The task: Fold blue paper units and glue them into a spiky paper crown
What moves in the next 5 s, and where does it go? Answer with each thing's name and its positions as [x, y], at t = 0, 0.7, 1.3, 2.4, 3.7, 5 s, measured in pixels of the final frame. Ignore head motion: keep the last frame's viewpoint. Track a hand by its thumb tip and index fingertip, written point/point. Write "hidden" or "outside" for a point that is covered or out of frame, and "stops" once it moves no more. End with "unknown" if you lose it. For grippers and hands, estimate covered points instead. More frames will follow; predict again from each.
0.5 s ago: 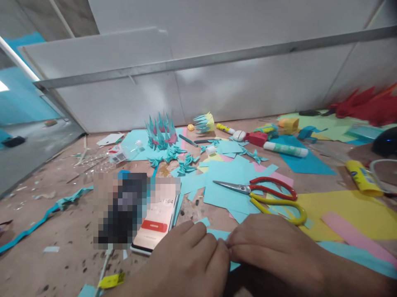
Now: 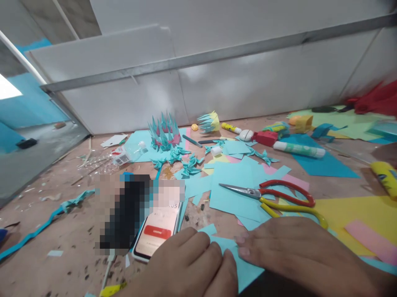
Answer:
light blue folded paper sheet: [239, 262] [244, 265] [257, 296] [245, 264] [251, 272] [247, 255]
left hand: [224, 271]/[231, 263] [221, 281]/[243, 271] outside/[231, 261] [220, 262]/[235, 244] [213, 261]/[230, 262] [232, 265]/[218, 221]

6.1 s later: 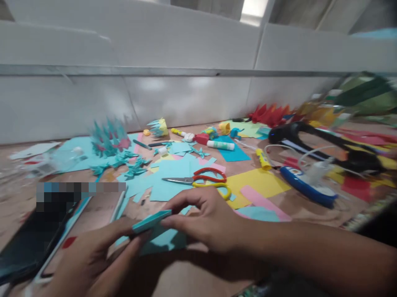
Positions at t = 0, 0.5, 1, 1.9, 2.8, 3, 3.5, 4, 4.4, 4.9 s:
light blue folded paper sheet: [151, 223] [153, 218] [149, 225] [145, 243] [152, 231] [151, 236] [149, 218] [157, 207] [152, 201] [152, 202]
right hand: [160, 228]/[160, 220] [158, 221]/[162, 216] [157, 231]/[163, 218] [154, 261]/[149, 225] [165, 217]/[158, 188] [167, 222]/[156, 189] [164, 234]/[154, 231] [158, 234]/[160, 227] [158, 223]/[165, 215] [160, 220]/[173, 213]

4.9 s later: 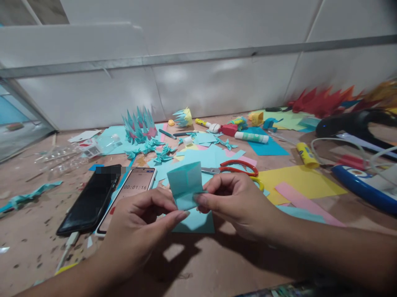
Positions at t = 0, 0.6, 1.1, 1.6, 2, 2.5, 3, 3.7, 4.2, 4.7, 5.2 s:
light blue folded paper sheet: [186, 187] [185, 192] [186, 194] [188, 200] [192, 203] [190, 219] [183, 210] [187, 204] [188, 197] [187, 196] [186, 204]
left hand: [184, 211]/[174, 215] [188, 204]/[178, 214] [194, 213]/[192, 215] [193, 211]/[187, 222] [194, 218]/[197, 223] [187, 206]/[183, 205] [179, 199]/[173, 179] [182, 207]/[179, 191] [186, 213]/[177, 216] [187, 205]/[172, 207] [181, 207]/[179, 181]
right hand: [195, 205]/[206, 200] [194, 209]/[199, 180] [193, 211]/[191, 194] [190, 222]/[187, 214] [192, 221]/[186, 207] [204, 226]/[180, 196] [195, 227]/[192, 229] [192, 207]/[192, 202] [194, 203]/[194, 196] [195, 200]/[192, 195] [191, 214]/[186, 201]

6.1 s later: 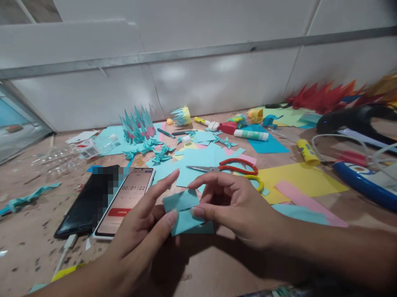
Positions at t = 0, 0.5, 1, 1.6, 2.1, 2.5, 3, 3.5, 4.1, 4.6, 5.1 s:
light blue folded paper sheet: [183, 211] [184, 217] [184, 211] [191, 219] [190, 225] [187, 229] [189, 228] [185, 227] [187, 221] [192, 208] [197, 202]
left hand: [176, 208]/[168, 174] [179, 213]/[170, 176] [170, 203]/[169, 174] [176, 205]/[181, 182] [182, 215]/[186, 184] [179, 211]/[182, 183] [177, 219]/[184, 186] [180, 212]/[180, 180] [182, 221]/[190, 194] [185, 207]/[178, 192] [192, 216]/[195, 194]
right hand: [192, 211]/[188, 190] [193, 221]/[179, 186] [196, 205]/[183, 183] [203, 218]/[192, 209] [192, 210]/[192, 215] [197, 220]/[184, 214] [192, 216]/[186, 218] [195, 217]/[185, 216] [187, 224]/[197, 212] [194, 198]/[188, 185] [205, 199]/[189, 193]

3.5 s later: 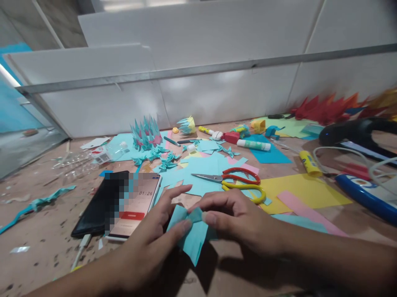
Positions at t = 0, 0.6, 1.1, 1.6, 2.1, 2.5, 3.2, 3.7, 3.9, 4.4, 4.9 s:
light blue folded paper sheet: [190, 231] [192, 226] [197, 214] [201, 208] [187, 185] [189, 175] [189, 180] [188, 186] [185, 185] [189, 187] [190, 189]
left hand: [186, 217]/[186, 188] [188, 225]/[195, 201] [190, 213]/[184, 199] [196, 221]/[199, 201] [174, 202]/[185, 188] [181, 190]/[194, 165] [188, 191]/[194, 181] [191, 191]/[191, 182] [188, 192]/[184, 179] [183, 180]/[186, 178] [189, 184]/[189, 180]
right hand: [200, 221]/[191, 220] [193, 228]/[201, 218] [199, 204]/[194, 193] [209, 206]/[195, 200] [200, 183]/[191, 174] unknown

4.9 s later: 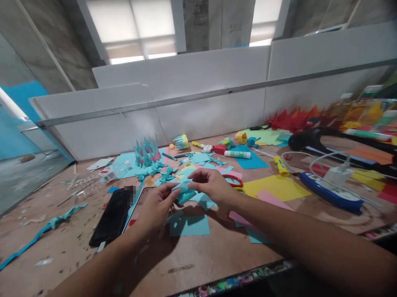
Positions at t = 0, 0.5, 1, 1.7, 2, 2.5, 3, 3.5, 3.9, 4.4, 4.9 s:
light blue folded paper sheet: [185, 193] [185, 194] [187, 194] [186, 199] [185, 202] [183, 200] [184, 205] [185, 210] [185, 206] [186, 196] [190, 194]
left hand: [184, 189]/[184, 187] [183, 189]/[185, 190] [184, 190]/[182, 188] [187, 191]/[185, 195] [187, 193]/[184, 198] [185, 192]/[181, 195] [186, 193]/[182, 199] [190, 196]/[186, 204] [189, 196]/[185, 202] stops
right hand: [187, 186]/[188, 180] [187, 186]/[191, 186] [187, 184]/[191, 181] [185, 190]/[185, 187] [185, 190]/[187, 192] [186, 182]/[187, 187] [185, 188]/[189, 192] [183, 194]/[184, 195] [185, 189]/[188, 192] [187, 187]/[189, 189] [188, 188]/[190, 187]

